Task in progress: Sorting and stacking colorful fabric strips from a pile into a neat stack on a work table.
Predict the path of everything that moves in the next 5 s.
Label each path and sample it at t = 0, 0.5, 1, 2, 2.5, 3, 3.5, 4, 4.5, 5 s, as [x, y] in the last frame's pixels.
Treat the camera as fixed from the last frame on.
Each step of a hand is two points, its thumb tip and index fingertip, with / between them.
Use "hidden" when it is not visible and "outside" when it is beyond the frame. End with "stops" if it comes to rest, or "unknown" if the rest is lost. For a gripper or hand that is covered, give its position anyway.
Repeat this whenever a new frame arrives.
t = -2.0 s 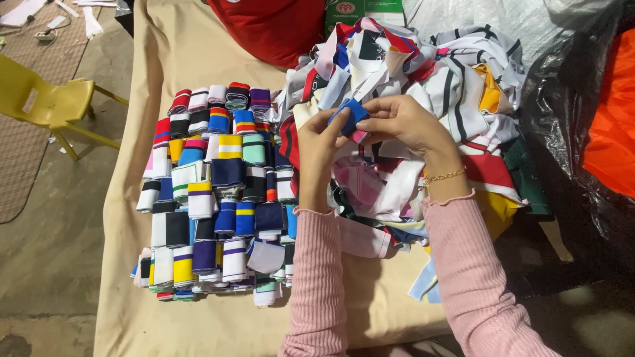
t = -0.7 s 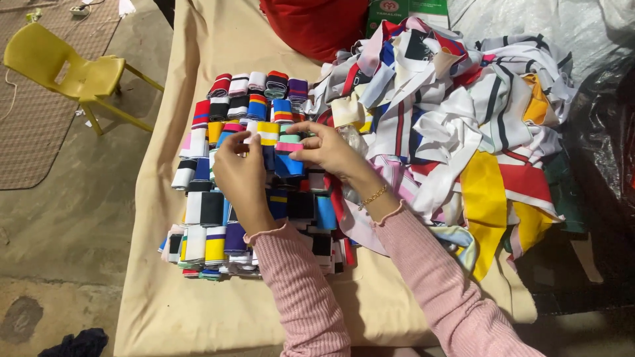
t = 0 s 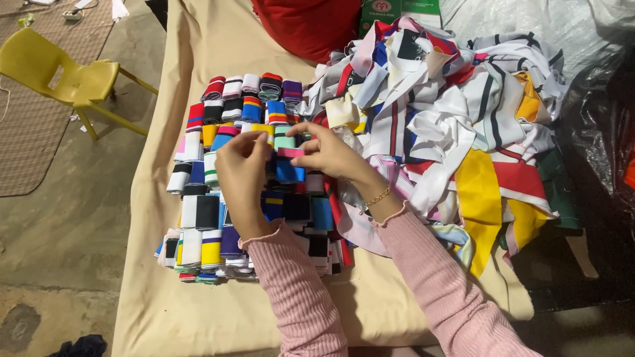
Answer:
blue fabric roll with pink stripe: [291, 166] [256, 154] [250, 151] [233, 156] stops
white fabric strip with black stripe: hidden hidden hidden hidden hidden [394, 111] [401, 145] [408, 144] [412, 149] [404, 165]
left hand: [270, 136]/[267, 133] [250, 128]/[233, 131] [245, 141]/[225, 132] [220, 142]/[206, 138] [237, 154]/[233, 142] [298, 118]/[290, 108] [394, 108]/[395, 126] [399, 190]/[398, 186] [407, 155]/[397, 175] [406, 132]/[400, 137]
right hand: [292, 165]/[287, 132] [257, 149]/[251, 120] [252, 149]/[248, 117] [273, 136]/[272, 106] [313, 113]/[316, 85] [383, 128]/[392, 130] [398, 158]/[394, 155] [401, 112]/[412, 107] [423, 103]/[440, 70] [403, 146]/[403, 143]

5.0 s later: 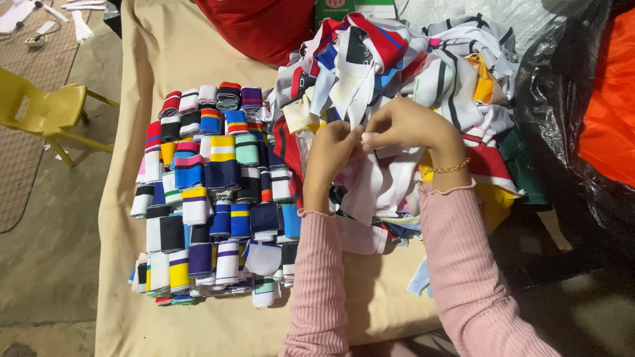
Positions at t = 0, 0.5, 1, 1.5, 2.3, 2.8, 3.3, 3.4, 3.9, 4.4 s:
white fabric strip with black stripe: [367, 164] [397, 122] [404, 100] [406, 92] [367, 164] [367, 169] [364, 171] [365, 164] [358, 143] [371, 148]
left hand: [364, 131]/[360, 135] [336, 135]/[335, 125] [391, 126]/[399, 113] [416, 122]/[414, 100] [356, 107]/[359, 145] [374, 140]/[363, 128] [357, 131]/[353, 126] [348, 119]/[351, 119] [324, 84]/[356, 72] [332, 97]/[345, 101]
right hand: [363, 145]/[363, 141] [393, 100]/[391, 86] [416, 51]/[412, 83] [432, 44]/[410, 46] [384, 126]/[355, 110] [362, 126]/[370, 129] [369, 121]/[364, 112] [371, 112]/[363, 93] [349, 101]/[348, 107] [363, 99]/[367, 104]

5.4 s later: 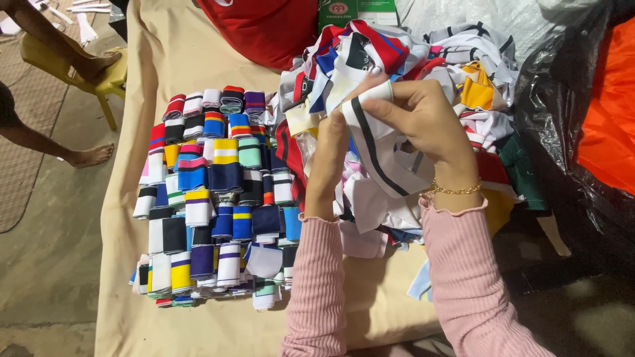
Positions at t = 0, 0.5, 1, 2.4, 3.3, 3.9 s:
white fabric strip with black stripe: [382, 144] [394, 118] [409, 99] [393, 115] [396, 124] [392, 114]
left hand: [340, 110]/[374, 85] [407, 140]/[392, 147] [371, 147]/[353, 164] [380, 152]/[356, 169] [372, 140]/[381, 148] [396, 140]/[391, 134]
right hand: [364, 104]/[357, 101] [392, 76]/[383, 78] [473, 36]/[474, 4] [421, 56]/[422, 43] [417, 84]/[402, 75] [405, 81]/[390, 70]

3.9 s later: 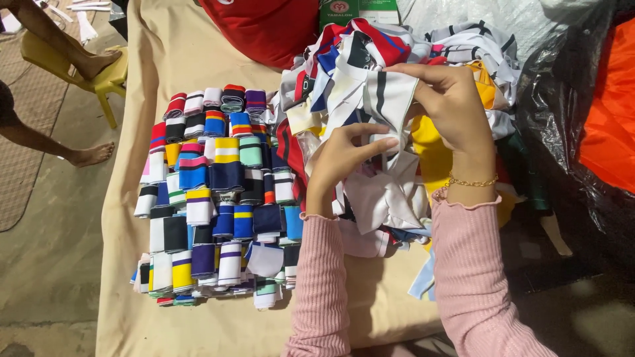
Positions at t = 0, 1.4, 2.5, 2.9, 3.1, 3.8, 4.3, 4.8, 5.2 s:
white fabric strip with black stripe: [391, 114] [371, 154] [378, 147] [382, 135] [384, 138] [383, 136] [382, 138] [384, 140] [362, 126]
left hand: [395, 140]/[391, 134] [362, 134]/[362, 143] [366, 140]/[359, 110] [359, 126]/[353, 97] [366, 131]/[362, 99] [356, 137]/[357, 94] [359, 140]/[358, 87] [370, 132]/[356, 85] [309, 99]/[287, 79]
right hand: [404, 81]/[389, 71] [365, 144]/[360, 124] [366, 138]/[366, 137] [374, 108]/[367, 101] [373, 103]/[368, 102] [367, 119]/[363, 112] [367, 123]/[371, 113] [366, 126]/[375, 115] [392, 150]/[389, 149]

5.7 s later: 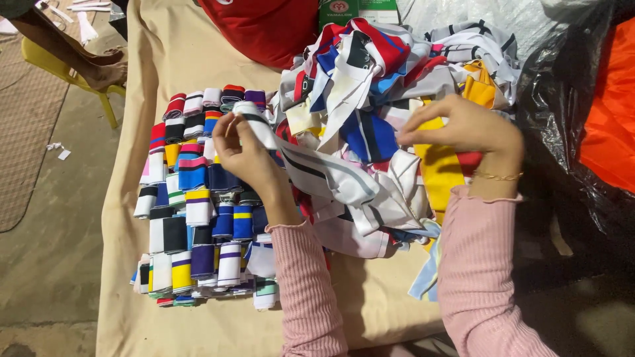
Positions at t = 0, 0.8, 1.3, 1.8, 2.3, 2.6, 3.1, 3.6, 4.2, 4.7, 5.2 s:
white fabric strip with black stripe: [317, 174] [304, 150] [329, 137] [343, 118] [336, 143] [336, 144] [355, 117] [400, 144] [383, 173] [373, 174] [368, 178]
left hand: [240, 121]/[231, 115] [241, 111]/[230, 110] [190, 146]/[184, 152] [212, 138]/[205, 140] [206, 143]/[202, 146] [199, 149]/[197, 151] [225, 130]/[216, 126] [365, 199]/[387, 181] [389, 116]/[391, 127] [373, 108]/[371, 96] [361, 104]/[362, 93]
right hand: [401, 143]/[397, 141] [328, 185]/[326, 170] [494, 117]/[456, 120] [480, 91]/[478, 81] [459, 122]/[452, 108] [465, 114]/[458, 100] [475, 97]/[485, 70] [465, 69]/[497, 22] [392, 80]/[398, 50] [378, 97]/[394, 80] [368, 97]/[371, 57]

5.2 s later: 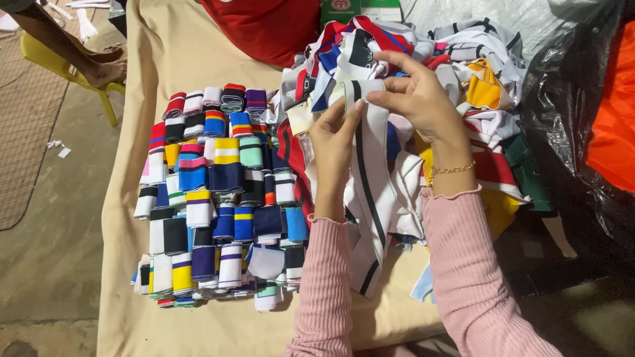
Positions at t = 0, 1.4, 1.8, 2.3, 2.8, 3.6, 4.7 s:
left hand: [362, 103]/[363, 92] [369, 103]/[373, 109] [362, 101]/[372, 101] [370, 116]/[374, 117] [359, 102]/[372, 98] [338, 96]/[348, 93] [361, 104]/[352, 83]
right hand: [368, 96]/[372, 56] [382, 119]/[364, 86] [397, 117]/[385, 88] [396, 93]/[378, 83] [391, 104]/[377, 96] [393, 88]/[388, 105] [380, 90]/[383, 94]

